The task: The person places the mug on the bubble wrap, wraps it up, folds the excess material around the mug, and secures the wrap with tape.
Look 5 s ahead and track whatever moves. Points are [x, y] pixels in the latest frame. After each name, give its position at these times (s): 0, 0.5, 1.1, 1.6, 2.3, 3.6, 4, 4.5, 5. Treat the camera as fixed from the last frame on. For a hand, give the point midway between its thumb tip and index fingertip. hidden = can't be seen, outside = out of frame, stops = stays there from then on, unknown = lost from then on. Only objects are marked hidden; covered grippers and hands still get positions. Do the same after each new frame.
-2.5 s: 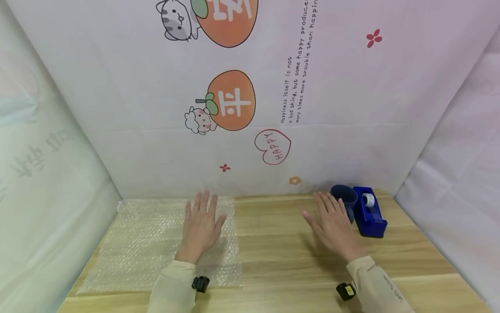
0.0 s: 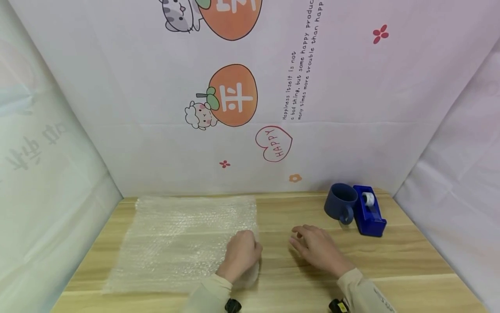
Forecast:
clear bubble wrap sheet: [191, 242] [202, 243] [202, 243] [202, 243] [214, 243] [267, 239] stops
left hand: [259, 249] [272, 246] [243, 232] [229, 230] [225, 229] [231, 236] [234, 250] [237, 258] [237, 258]
right hand: [295, 235] [292, 236] [281, 245] [272, 246] [285, 241] [339, 235] [347, 224] [353, 207] [351, 207]

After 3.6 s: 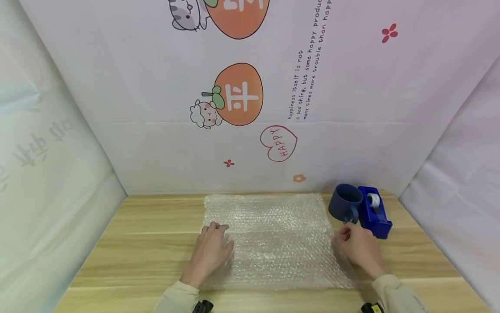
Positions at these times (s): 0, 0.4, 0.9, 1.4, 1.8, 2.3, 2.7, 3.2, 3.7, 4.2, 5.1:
dark blue mug: [345, 202] [345, 202] [345, 202] [345, 201] [345, 202] [345, 202] [346, 202] [346, 202] [346, 202] [346, 200] [304, 208]
left hand: [235, 235] [238, 250] [241, 258] stops
right hand: [344, 236] [351, 225] [358, 208] [356, 208] [358, 208] [353, 211] [354, 212] [354, 211] [354, 212] [356, 211] [320, 222]

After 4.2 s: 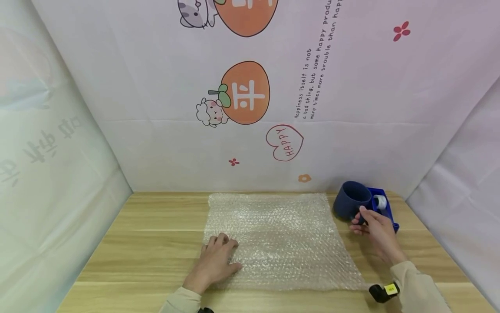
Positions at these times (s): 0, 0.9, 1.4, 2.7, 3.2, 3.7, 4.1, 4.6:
dark blue mug: [352, 201] [309, 208] [288, 218] [272, 225] stops
right hand: [362, 212] [326, 223] [305, 233] [288, 238] [285, 240] [279, 243] [288, 248] [308, 260]

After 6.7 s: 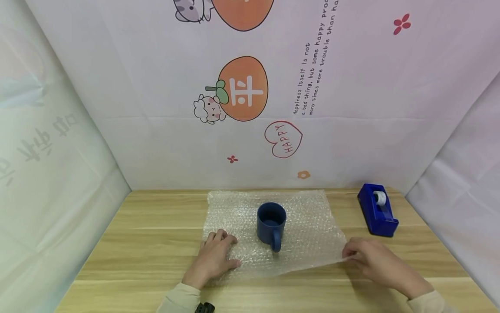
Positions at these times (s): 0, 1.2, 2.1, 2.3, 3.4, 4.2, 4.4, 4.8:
clear bubble wrap sheet: [272, 235] [256, 237] stops
right hand: [350, 263] [310, 210] [276, 198] [273, 199] [265, 202] [266, 205] [267, 207] [266, 213]

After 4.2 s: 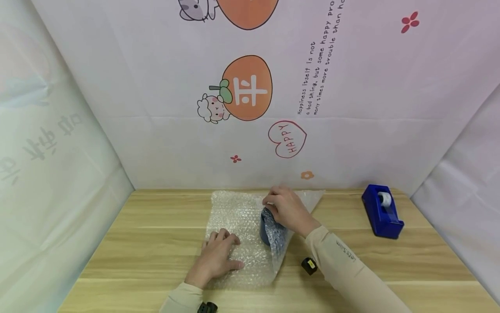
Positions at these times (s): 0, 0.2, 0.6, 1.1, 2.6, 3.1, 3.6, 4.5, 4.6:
left hand: [247, 254] [247, 254] [247, 254] [247, 254] [228, 215] [238, 206] [247, 204] [267, 208] [269, 207]
right hand: [270, 206] [270, 207] [269, 214] [269, 215] [269, 216] [268, 216] [268, 216] [271, 216] [272, 216]

